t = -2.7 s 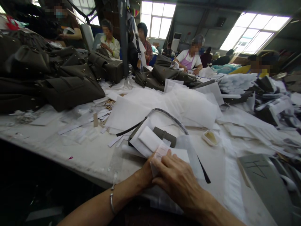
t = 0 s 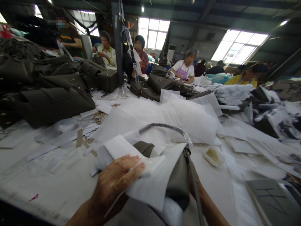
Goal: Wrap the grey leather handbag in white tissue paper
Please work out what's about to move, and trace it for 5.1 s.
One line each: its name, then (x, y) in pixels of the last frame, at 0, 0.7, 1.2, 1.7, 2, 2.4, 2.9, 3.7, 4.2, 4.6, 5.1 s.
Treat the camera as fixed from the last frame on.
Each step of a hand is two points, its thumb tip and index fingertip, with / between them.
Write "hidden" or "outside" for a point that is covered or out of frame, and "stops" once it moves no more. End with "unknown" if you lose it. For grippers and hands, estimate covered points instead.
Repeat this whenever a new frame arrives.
grey leather handbag in white tissue: (148, 171) (156, 169) (154, 171) (155, 171) (156, 169) (155, 169) (156, 168) (156, 169) (158, 173) stops
white tissue paper strip: (159, 154) (173, 185) (175, 179) (180, 185) (180, 183) (180, 182) (181, 180) (184, 184) (184, 190) (183, 206) (182, 203)
left hand: (134, 179)/(141, 166) (169, 200)/(179, 188) (167, 197)/(172, 184) (166, 196)/(173, 183) (170, 200)/(185, 192) (171, 200)/(184, 193) (170, 199)/(183, 192) (169, 203)/(178, 190) (175, 215)/(181, 192) (179, 218)/(182, 207) (179, 212)/(182, 206)
right hand: (173, 164)/(171, 171) outside (182, 204)/(168, 187) (193, 192)/(190, 195) (183, 216)/(183, 219) (171, 155)/(166, 153) (176, 165)/(171, 166) (188, 216)/(181, 211) (182, 218)/(175, 211) outside outside

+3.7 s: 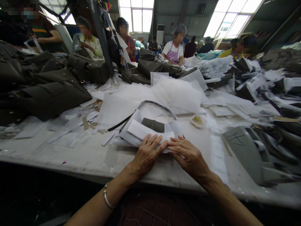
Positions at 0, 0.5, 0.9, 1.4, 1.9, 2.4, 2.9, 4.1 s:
white tissue paper strip: (170, 136) (170, 138) (170, 148) (171, 150) (171, 150) (172, 151) (171, 146) (167, 156)
left hand: (161, 150)/(167, 142) (164, 153)/(168, 141) (167, 154)/(170, 150) (168, 153)/(170, 149) (169, 155)/(169, 147) (168, 154)/(169, 148) (168, 153)/(170, 148) (167, 149)/(169, 149)
right hand: (172, 152)/(168, 150) (168, 154)/(164, 150) (175, 179)/(171, 174) (174, 182)/(166, 172) (170, 172)/(168, 175) (170, 178)/(166, 181) (168, 170)/(163, 172) (168, 182)/(167, 189)

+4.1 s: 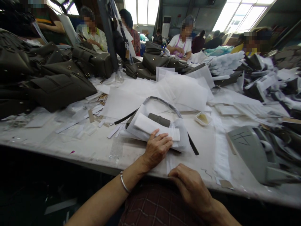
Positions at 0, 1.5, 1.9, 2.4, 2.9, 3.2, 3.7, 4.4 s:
white tissue paper strip: (172, 151) (176, 136) (178, 134) (177, 133) (177, 134) (177, 133) (177, 133) (175, 135)
piece of clear tape: hidden hidden hidden hidden (251, 142) (256, 138) (269, 154) (222, 145)
left hand: (171, 144)/(173, 145) (177, 151)/(176, 141) (175, 146)/(177, 139) (175, 145)/(176, 139) (175, 145)/(177, 139) (175, 145)/(177, 139) (176, 145)/(177, 139) (176, 148)/(176, 140)
right hand: (173, 176)/(172, 181) (172, 132)/(173, 134) (195, 119)/(195, 122) (288, 164)/(299, 165) (253, 141)/(250, 144) (260, 141)/(255, 144) (277, 158)/(278, 161) (222, 150)/(228, 158)

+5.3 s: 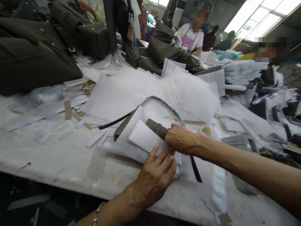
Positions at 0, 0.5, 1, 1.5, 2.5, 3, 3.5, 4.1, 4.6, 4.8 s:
grey leather handbag in white tissue: (153, 139) (154, 141) (153, 142) (152, 145) (162, 160) (159, 162) (156, 164) (167, 162) stops
white tissue paper strip: (175, 157) (176, 155) (176, 156) hidden hidden hidden hidden (191, 164) stops
piece of clear tape: (169, 147) (174, 152) hidden hidden hidden hidden hidden hidden hidden hidden
left hand: (178, 174)/(177, 161) (178, 176)/(177, 164) (178, 177)/(177, 166) (133, 139)/(137, 130) (139, 137)/(141, 125) unknown
right hand: (169, 149)/(173, 148) (175, 133)/(177, 128) (171, 135)/(171, 128) (162, 147)/(160, 137) (154, 162)/(149, 151) unknown

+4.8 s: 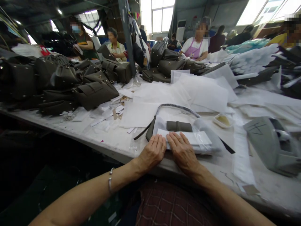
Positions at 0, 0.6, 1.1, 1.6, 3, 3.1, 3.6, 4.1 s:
grey leather handbag in white tissue: (182, 136) (182, 134) (179, 134) (179, 133) (181, 136) (181, 137) (179, 137) (176, 132)
white tissue paper strip: hidden hidden hidden hidden (187, 192) (181, 194) (162, 138) (162, 134)
left hand: (163, 149)/(165, 140) (164, 141)/(168, 137) (160, 144)/(167, 139) (157, 144)/(167, 139) (162, 147)/(166, 140) (162, 147)/(166, 140) (158, 147)/(163, 142) (159, 145)/(163, 136)
right hand: (173, 145)/(167, 137) (172, 141)/(168, 134) (180, 140)/(178, 135) (218, 124)/(218, 122) (208, 199)/(211, 202) (201, 196)/(204, 197) (165, 119)/(171, 120) (166, 112)/(166, 114)

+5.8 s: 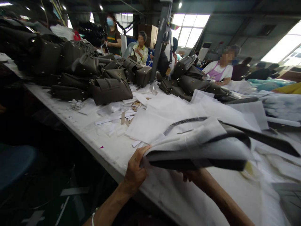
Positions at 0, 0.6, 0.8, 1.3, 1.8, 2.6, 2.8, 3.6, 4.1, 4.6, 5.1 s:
grey leather handbag in white tissue: (195, 149) (171, 134) (172, 134) (168, 130) (206, 172) (200, 178) (199, 177) (201, 180) stops
white tissue paper strip: (198, 148) (175, 136) (176, 137) (174, 129) (243, 185) (240, 210) stops
white tissue paper strip: (155, 146) (140, 159) (141, 158) (140, 156) (166, 172) (178, 172) (174, 169) (176, 173) (175, 183) (174, 185) (173, 187)
left hand: (147, 159)/(150, 147) (150, 157)/(145, 146) (152, 158)/(146, 146) (150, 156)/(144, 144) (159, 170)/(170, 161) (173, 185)/(182, 177) (173, 184)/(182, 177) (171, 186)/(182, 182) (171, 186)/(181, 182) (172, 187)/(181, 183) (170, 186)/(180, 180)
right hand: (177, 168)/(180, 174) (194, 168)/(197, 157) (170, 154)/(172, 150) (177, 153)/(176, 156) (164, 179)/(160, 172) (190, 200)/(190, 212) (187, 153)/(184, 152) (180, 167)/(174, 161) (180, 222)/(176, 207) (171, 207)/(168, 209) outside

